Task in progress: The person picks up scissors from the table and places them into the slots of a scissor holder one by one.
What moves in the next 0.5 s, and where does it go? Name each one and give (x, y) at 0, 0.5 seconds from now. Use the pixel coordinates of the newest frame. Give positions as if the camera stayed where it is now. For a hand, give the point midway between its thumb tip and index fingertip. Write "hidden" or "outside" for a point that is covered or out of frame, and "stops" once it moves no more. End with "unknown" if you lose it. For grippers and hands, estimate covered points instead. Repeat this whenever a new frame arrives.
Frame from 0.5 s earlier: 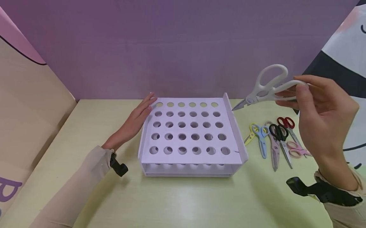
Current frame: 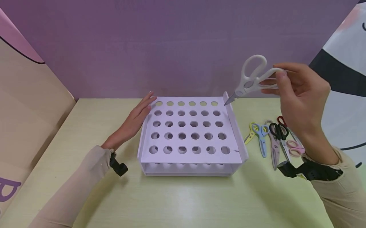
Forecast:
large white scissors: (248, 85) (236, 81)
right hand: (278, 71) (259, 66)

